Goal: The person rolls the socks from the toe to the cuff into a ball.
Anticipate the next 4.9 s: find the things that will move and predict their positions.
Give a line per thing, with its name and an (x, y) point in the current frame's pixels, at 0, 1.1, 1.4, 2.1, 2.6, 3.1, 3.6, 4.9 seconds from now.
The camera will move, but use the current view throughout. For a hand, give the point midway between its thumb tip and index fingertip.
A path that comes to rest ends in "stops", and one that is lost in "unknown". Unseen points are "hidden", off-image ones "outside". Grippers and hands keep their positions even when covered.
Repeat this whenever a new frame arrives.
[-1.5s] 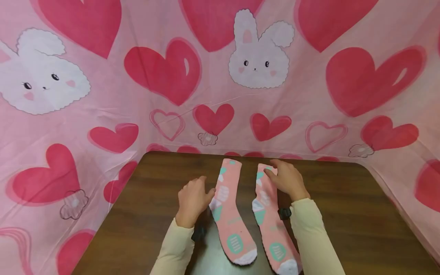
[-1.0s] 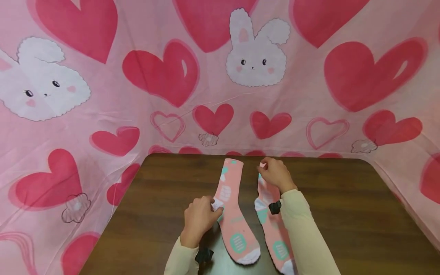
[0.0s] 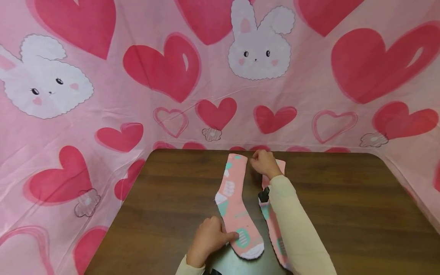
pink sock with mint pattern: (234, 206) (234, 206) (231, 207) (230, 206) (234, 205) (239, 203) (249, 202) (278, 203)
left hand: (230, 241) (234, 255) (234, 251) (234, 247) (238, 244) (244, 244) (251, 243) (289, 246)
right hand: (253, 159) (246, 163) (242, 162) (243, 157) (243, 154) (245, 150) (254, 146) (285, 149)

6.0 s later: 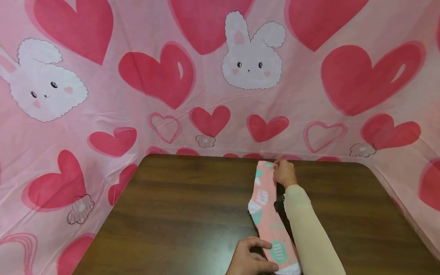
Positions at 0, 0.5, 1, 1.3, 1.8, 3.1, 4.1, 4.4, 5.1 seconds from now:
left hand: (275, 261) (274, 266) (270, 258) (270, 256) (276, 250) outside (283, 270) (283, 266) (282, 259)
right hand: (276, 167) (275, 169) (277, 170) (281, 174) (288, 188) (307, 248) (299, 271) (299, 265) (291, 250)

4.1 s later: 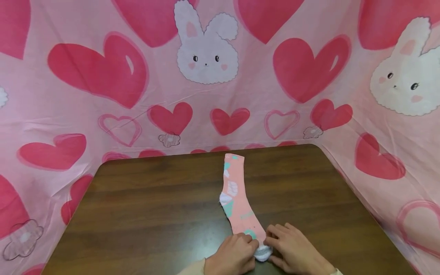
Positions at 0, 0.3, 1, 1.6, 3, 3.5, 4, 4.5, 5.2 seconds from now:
left hand: (251, 259) (251, 256) (250, 249) (252, 245) (247, 249) (243, 248) (244, 244) (245, 239) (243, 232)
right hand: (266, 258) (265, 252) (258, 238) (257, 232) (260, 246) (260, 244) (254, 239) (253, 233) (253, 229)

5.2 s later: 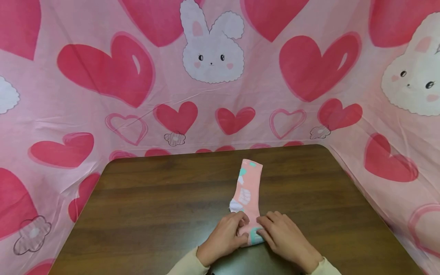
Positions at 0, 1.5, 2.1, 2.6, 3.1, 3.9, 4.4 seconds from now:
left hand: (247, 233) (247, 244) (244, 236) (245, 235) (244, 228) (239, 218) (244, 229)
right hand: (258, 230) (261, 245) (260, 240) (259, 234) (255, 229) (249, 221) (253, 226)

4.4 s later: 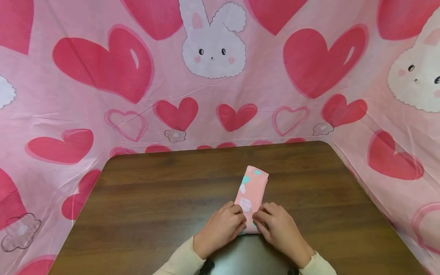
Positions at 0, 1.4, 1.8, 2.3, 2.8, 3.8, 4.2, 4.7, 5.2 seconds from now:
pink sock with mint pattern: (251, 206) (248, 208) (246, 213) stops
pink sock with mint pattern: (252, 208) (249, 209) (247, 213) stops
left hand: (245, 227) (238, 231) (240, 231) (240, 224) (238, 218) (243, 227) (243, 230) stops

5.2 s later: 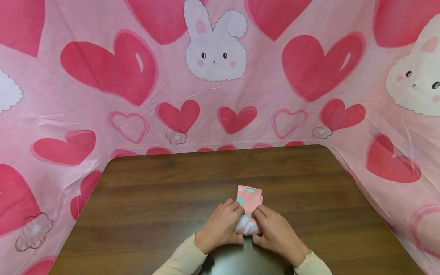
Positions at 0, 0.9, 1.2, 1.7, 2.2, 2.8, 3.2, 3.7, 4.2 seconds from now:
left hand: (240, 230) (243, 228) (244, 229) (243, 221) (242, 217) (241, 211) (240, 210) (247, 224) (244, 220)
right hand: (255, 229) (256, 229) (255, 229) (254, 226) (254, 221) (257, 215) (251, 227) (250, 223) (251, 221)

